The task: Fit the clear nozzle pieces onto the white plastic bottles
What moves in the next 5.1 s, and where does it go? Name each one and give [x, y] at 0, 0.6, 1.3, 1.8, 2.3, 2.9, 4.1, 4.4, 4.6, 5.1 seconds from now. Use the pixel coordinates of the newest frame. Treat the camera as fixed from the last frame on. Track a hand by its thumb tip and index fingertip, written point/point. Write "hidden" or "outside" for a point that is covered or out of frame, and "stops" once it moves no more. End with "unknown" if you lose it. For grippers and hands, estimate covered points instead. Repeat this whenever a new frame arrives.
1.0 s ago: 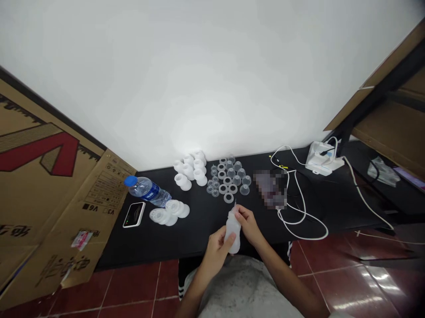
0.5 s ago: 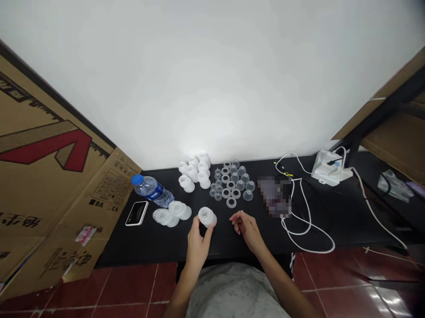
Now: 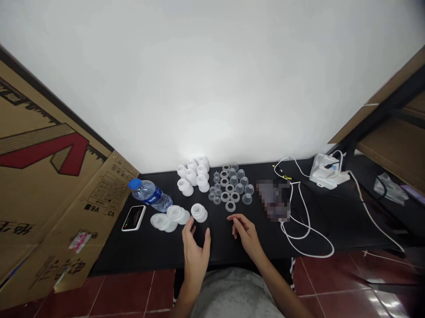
clear screw collar ring: [230, 206] [230, 206] [230, 208] [229, 209] [222, 219] [221, 222] [223, 227] stops
clear nozzle tip: [217, 201] [217, 201] [217, 201] [221, 217] [219, 223] [223, 222] [226, 226] [226, 227] [226, 228] [230, 227]
left hand: [206, 230]/[195, 219] [214, 230]/[213, 218] [210, 231]/[213, 222] [218, 222]/[220, 212] [217, 226]/[220, 218] [220, 230]/[223, 215] [223, 230]/[226, 218] [223, 230]/[227, 218] [224, 230]/[227, 219] [228, 232]/[229, 220]
right hand: [234, 218]/[228, 219] [218, 205]/[214, 201] [218, 199]/[218, 204] [229, 213]/[228, 211] [223, 227]/[222, 228] [224, 228]/[220, 227] [226, 225]/[225, 224] [228, 226]/[227, 228] [228, 227]/[227, 229] [230, 222]/[230, 224]

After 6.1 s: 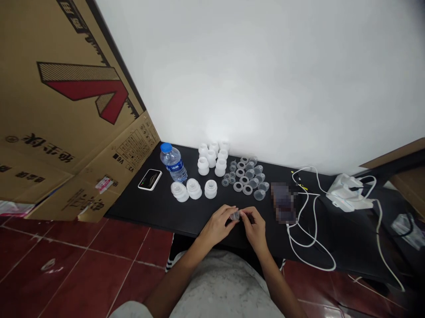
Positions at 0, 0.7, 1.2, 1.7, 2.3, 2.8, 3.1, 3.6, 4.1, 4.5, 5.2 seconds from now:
white plastic bottle: [220, 167] [220, 167] [220, 167] [222, 165] [233, 214] [231, 215] [231, 220] [224, 218] [221, 212] stops
clear screw collar ring: [234, 216] [235, 216] [244, 206] [247, 208] [249, 208] [246, 210] [248, 211] [240, 214] [239, 214] stops
clear nozzle tip: [238, 215] [239, 215] [249, 207] [252, 209] [253, 208] [250, 209] [253, 209] [245, 213] [246, 215] [244, 217] [243, 218]
left hand: [235, 219]/[240, 210] [237, 220]/[241, 210] [235, 200]/[239, 193] [236, 172]/[232, 172] [238, 221]/[243, 221] [237, 226]/[233, 209] [232, 229]/[234, 211] [225, 220]/[224, 211] [219, 207]/[220, 207] [217, 206]/[219, 207] [215, 204]/[219, 207]
right hand: [242, 212]/[240, 214] [243, 211]/[242, 214] [253, 206]/[251, 208] [255, 207]/[252, 208] [257, 206]/[253, 205] [254, 206]/[251, 207] [257, 207]/[254, 208] [245, 215]/[247, 211] [243, 222]/[246, 210] [239, 222]/[240, 210] [238, 225]/[239, 215]

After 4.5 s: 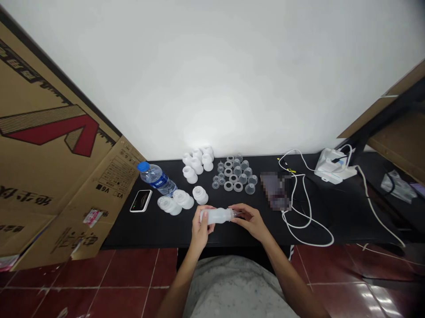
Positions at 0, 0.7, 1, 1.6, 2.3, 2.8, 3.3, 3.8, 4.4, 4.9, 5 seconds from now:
clear screw collar ring: [230, 215] [230, 215] [231, 215] [230, 217] [230, 214] [231, 216] [233, 216] [234, 214] [229, 209] stops
clear nozzle tip: [236, 214] [236, 215] [236, 215] [236, 218] [235, 214] [236, 216] [237, 216] [240, 213] [235, 208] [232, 206] [232, 205]
clear plastic cap: [250, 188] [250, 188] [250, 188] [250, 188] [250, 188] [250, 188] [250, 188] [250, 188] [249, 189] [239, 203] [244, 202]
left hand: [207, 210]/[211, 210] [205, 208]/[212, 210] [207, 208]/[213, 210] [211, 210]/[213, 212] [212, 210]/[213, 211] [214, 212]/[214, 212] [218, 217]/[215, 214] [219, 217]/[216, 213] [213, 213]/[207, 205] [211, 211]/[203, 204] [211, 211]/[203, 204]
right hand: [232, 220]/[232, 209] [232, 223]/[231, 214] [231, 222]/[231, 212] [237, 213]/[233, 224] [235, 213]/[236, 219] [229, 221]/[230, 216] [232, 217]/[232, 217] [233, 218]/[232, 212] [247, 202]/[250, 189] [242, 204]/[244, 198] [247, 203]/[247, 198]

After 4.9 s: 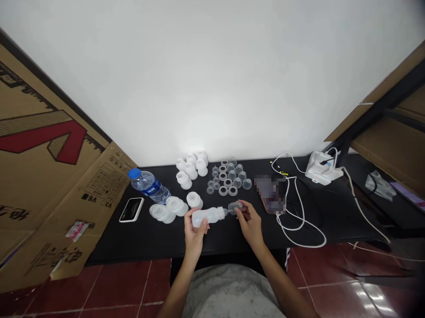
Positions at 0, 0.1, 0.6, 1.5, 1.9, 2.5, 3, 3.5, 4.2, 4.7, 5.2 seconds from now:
white plastic bottle: [207, 216] [207, 215] [208, 216] [207, 217] [208, 218] [209, 217] [221, 221] [191, 220] [188, 212] stops
white plastic bottle: [162, 213] [162, 213] [162, 213] [162, 213] [162, 213] [162, 213] [162, 213] [162, 213] [162, 213] [173, 210] [174, 210]
clear screw collar ring: [221, 213] [221, 212] [222, 213] [221, 216] [221, 218] [222, 216] [230, 214] [189, 219] [185, 210] stops
clear plastic cap: [234, 208] [239, 207] [229, 212] [228, 216] [228, 218] [229, 216] [233, 212] [187, 218] [183, 209] [185, 209] [187, 209]
left hand: [205, 217]/[197, 210] [206, 217]/[197, 210] [203, 216]/[199, 209] [203, 216]/[199, 211] [204, 217]/[200, 213] [205, 217]/[200, 212] [224, 228]/[220, 217] [198, 224]/[190, 223] [190, 224]/[155, 221] [196, 218]/[168, 205] [191, 218]/[164, 206]
right hand: [237, 208]/[238, 202] [242, 207]/[242, 202] [233, 215]/[230, 208] [230, 221]/[229, 214] [228, 222]/[229, 220] [230, 220]/[231, 216] [239, 218]/[231, 210] [236, 215]/[230, 214] [236, 210]/[231, 213] [226, 210]/[221, 203] [218, 195]/[215, 180]

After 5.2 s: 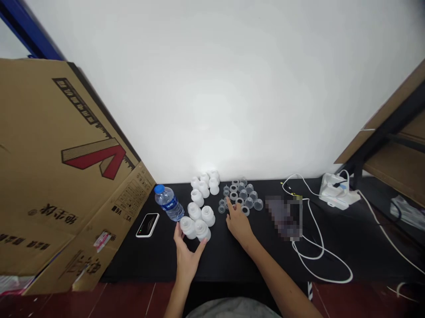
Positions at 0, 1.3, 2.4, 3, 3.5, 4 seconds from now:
clear screw collar ring: [234, 208] [236, 236] [229, 230] [232, 233] stops
clear nozzle tip: [226, 202] [238, 228] [237, 229] [236, 233] stops
left hand: [203, 237]/[178, 223] [238, 243]/[235, 233] [230, 237]/[233, 236] [234, 240]/[228, 236] [235, 241]/[229, 230] [235, 241]/[230, 234]
right hand: [229, 215]/[226, 199] [244, 227]/[243, 231] [240, 234]/[246, 231] [238, 235]/[240, 232] [239, 237]/[237, 231] [237, 244]/[234, 230]

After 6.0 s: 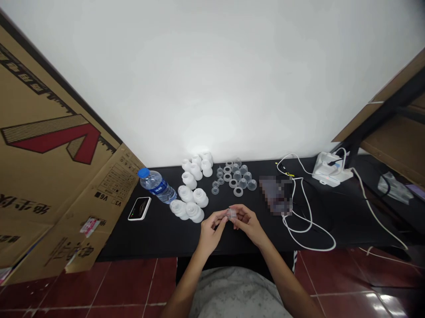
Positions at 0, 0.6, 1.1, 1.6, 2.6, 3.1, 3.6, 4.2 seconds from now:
white plastic bottle: [207, 169] [207, 169] [207, 169] [207, 169] [231, 194] [229, 201] [218, 210] [220, 214]
clear screw collar ring: [231, 214] [233, 212] [230, 214] [222, 223] [219, 222] [238, 216] [244, 211] [236, 210]
clear nozzle tip: [232, 214] [234, 212] [231, 214] [223, 216] [223, 215] [235, 221] [248, 212] [242, 211]
left hand: [226, 218]/[227, 212] [227, 219]/[228, 211] [229, 220]/[229, 211] [223, 217]/[226, 221] [222, 223]/[222, 217] [230, 227]/[228, 213] [214, 211]/[210, 205] [220, 215]/[214, 207]
right hand: [231, 219]/[230, 209] [232, 218]/[232, 205] [232, 218]/[230, 208] [226, 207]/[226, 215] [235, 212]/[240, 205] [233, 219]/[238, 210] [242, 211]/[242, 206] [235, 217]/[237, 206]

